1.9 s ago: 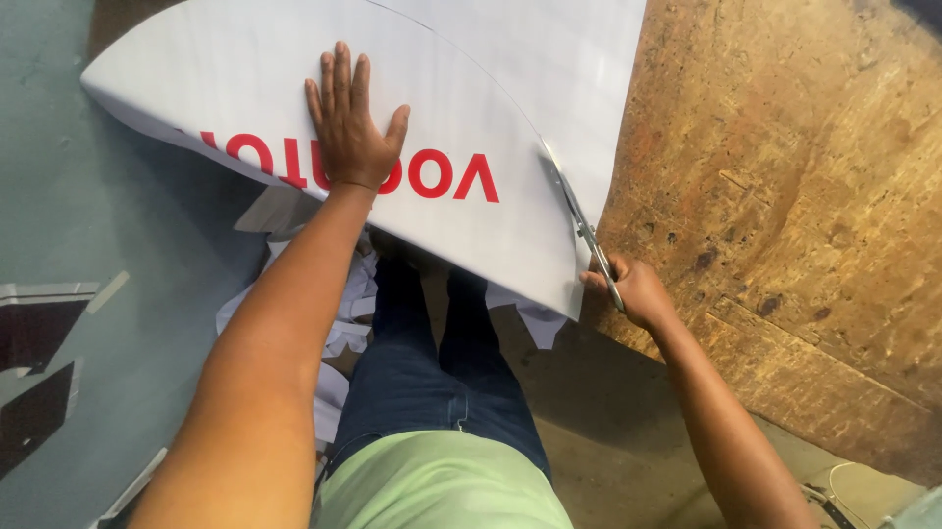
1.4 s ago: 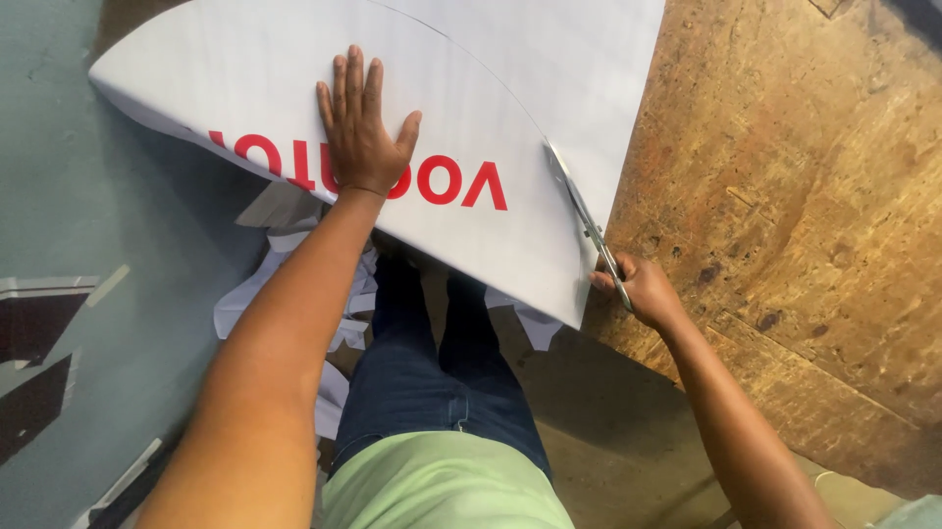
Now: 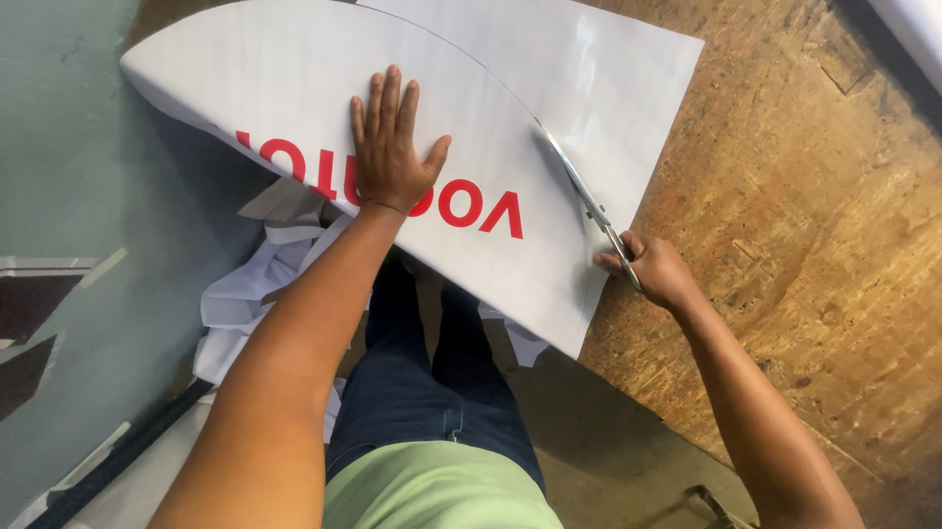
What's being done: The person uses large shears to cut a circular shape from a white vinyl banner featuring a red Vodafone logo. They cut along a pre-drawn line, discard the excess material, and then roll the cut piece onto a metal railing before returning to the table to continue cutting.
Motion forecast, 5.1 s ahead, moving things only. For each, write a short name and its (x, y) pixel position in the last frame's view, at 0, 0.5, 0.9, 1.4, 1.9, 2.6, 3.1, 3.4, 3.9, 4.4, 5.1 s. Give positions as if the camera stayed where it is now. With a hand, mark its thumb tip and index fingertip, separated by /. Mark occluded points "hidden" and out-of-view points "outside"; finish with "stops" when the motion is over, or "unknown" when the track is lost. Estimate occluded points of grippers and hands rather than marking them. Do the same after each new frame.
large metal shears: (598, 215) (597, 205) (592, 190) (585, 169) (580, 158) (570, 140) (582, 141) (700, 146) (722, 186) stops
round vinyl piece with Vodafone logo: (386, 169) (386, 169) (386, 169) (386, 169) (386, 169) (386, 169) (386, 169) (386, 169) (386, 169) (407, 164) (434, 316)
curved white vinyl offcut: (603, 96) (603, 96) (603, 96) (603, 96) (603, 96) (603, 96) (611, 71) (627, 85) (627, 85) (619, 118) (590, 120)
left hand: (447, 134)/(414, 81) (444, 132)/(410, 79) (445, 131)/(410, 78) (444, 132)/(408, 77) (447, 131)/(409, 76) (446, 131)/(408, 75) (444, 131)/(406, 75) (442, 132)/(405, 76) (431, 129)/(407, 77) (429, 108)/(414, 29) (409, 270)/(405, 251)
right hand: (594, 259)/(605, 263) (598, 249)/(601, 248) (596, 234)/(603, 240) (587, 212)/(628, 218) (590, 203)/(614, 212) (580, 186)/(618, 191) (586, 183)/(610, 187) (669, 198)/(702, 214) (587, 309)/(596, 316) (535, 340)/(531, 342) (474, 498)/(476, 487)

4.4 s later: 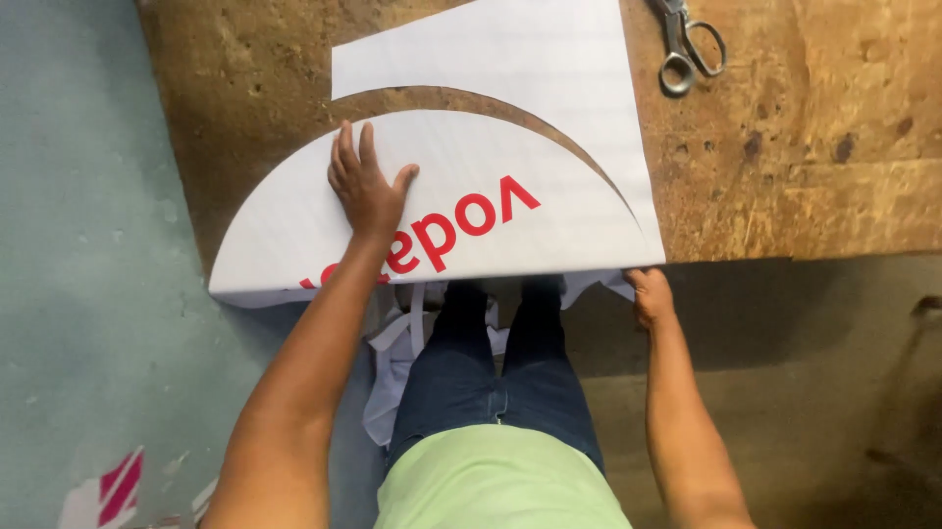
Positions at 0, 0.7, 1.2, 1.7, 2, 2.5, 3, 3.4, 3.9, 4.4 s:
round vinyl piece with Vodafone logo: (430, 217) (550, 328) outside outside outside outside outside outside outside outside
curved white vinyl offcut: (552, 59) (536, 77) (536, 77) hidden hidden hidden hidden hidden hidden hidden
left hand: (413, 168)/(367, 127) (482, 285)/(469, 274) outside outside outside outside outside outside outside outside
right hand: (625, 272)/(624, 276) (673, 430)/(668, 421) outside outside outside outside outside outside outside outside

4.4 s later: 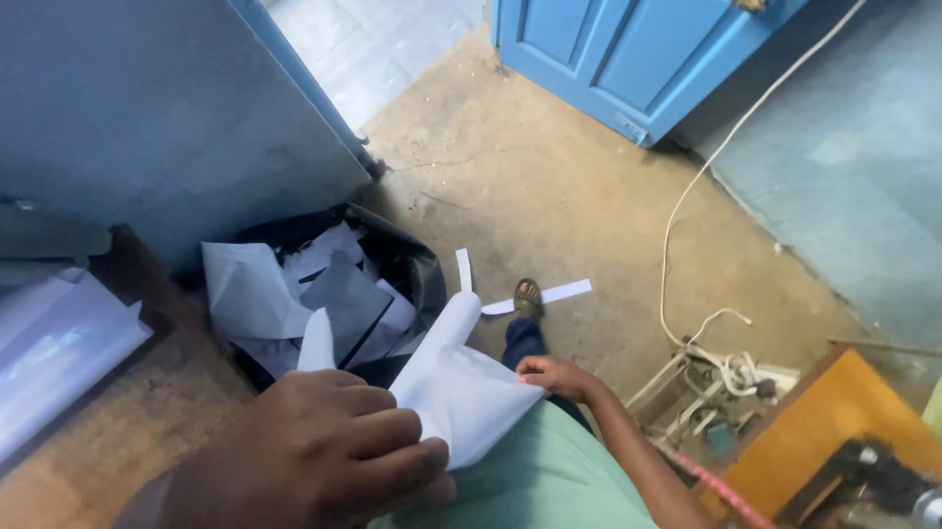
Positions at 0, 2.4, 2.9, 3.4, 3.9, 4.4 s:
round vinyl piece with Vodafone logo: (449, 397) outside outside outside outside outside
left hand: (449, 498)/(435, 478) outside outside outside outside outside

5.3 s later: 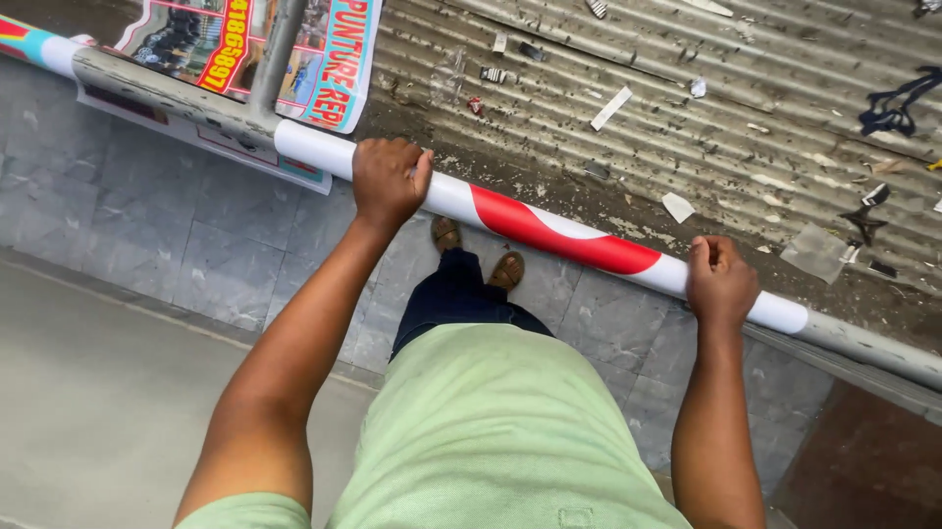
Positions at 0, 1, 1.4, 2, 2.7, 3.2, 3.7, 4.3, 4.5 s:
round vinyl piece with Vodafone logo: (545, 228) (543, 203) (545, 208) (541, 191) (541, 191) (541, 191) (541, 191) (541, 191) hidden
left hand: (433, 151)/(416, 168) (400, 164)/(397, 163) (402, 204)/(388, 158) (325, 188)/(331, 158) (374, 147)/(361, 151) (351, 166)/(347, 153) (388, 246)/(377, 228) (571, 396)/(559, 389) (624, 377)/(607, 373)
right hand: (698, 242)/(699, 247) (687, 279)/(697, 274) (647, 252)/(671, 238) (650, 347)/(652, 339) (517, 431)/(513, 426) (493, 441)/(490, 439) (537, 487)/(531, 481) outside outside

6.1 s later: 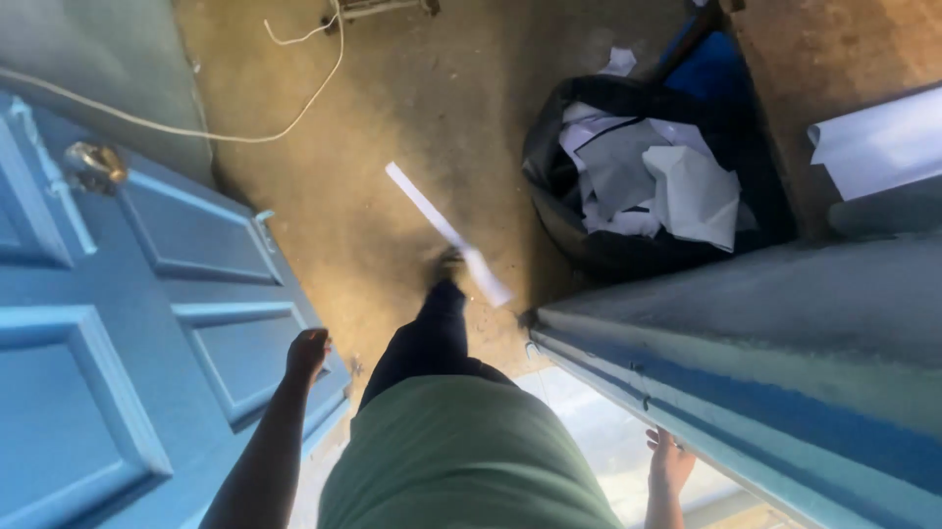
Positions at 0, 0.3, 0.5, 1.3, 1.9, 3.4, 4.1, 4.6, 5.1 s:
left hand: (329, 332)/(333, 328) (356, 282)/(372, 276) (334, 229)/(343, 229) (325, 5)/(331, 13) outside outside outside outside outside
right hand: (662, 419)/(670, 416) (634, 411)/(650, 411) (529, 353)/(527, 354) (487, 126)/(493, 135) (595, 2)/outside outside outside outside outside

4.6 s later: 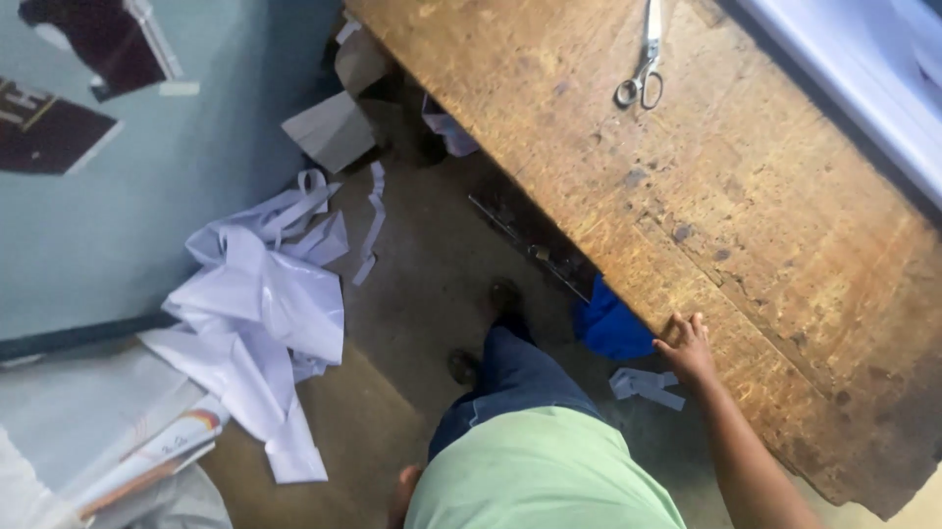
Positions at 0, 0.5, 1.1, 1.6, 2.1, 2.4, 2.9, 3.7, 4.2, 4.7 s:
large metal shears: (649, 56) (649, 56) (638, 61) (625, 73) (770, 181) (811, 257) (759, 266) (670, 255) (661, 270) (658, 270)
roll of white vinyl banner: (861, 81) (861, 81) (861, 81) (749, 44) (820, 6) (775, 26) (718, 44) (673, 75) (687, 40) outside
left hand: (416, 446)/(411, 443) (413, 206)/(416, 210) outside outside outside (674, 76)/(672, 74) (586, 107)/(584, 110) (530, 138)/(529, 131) (662, 38)/(642, 65) outside
right hand: (648, 340)/(673, 311) (662, 196)/(675, 187) (636, 52)/(671, 33) (664, 50)/(677, 38) (803, 123)/(793, 127) (866, 209)/(832, 206) (770, 218)/(764, 237) (675, 217)/(686, 234) (664, 239)/(660, 257) (661, 236)/(658, 253)

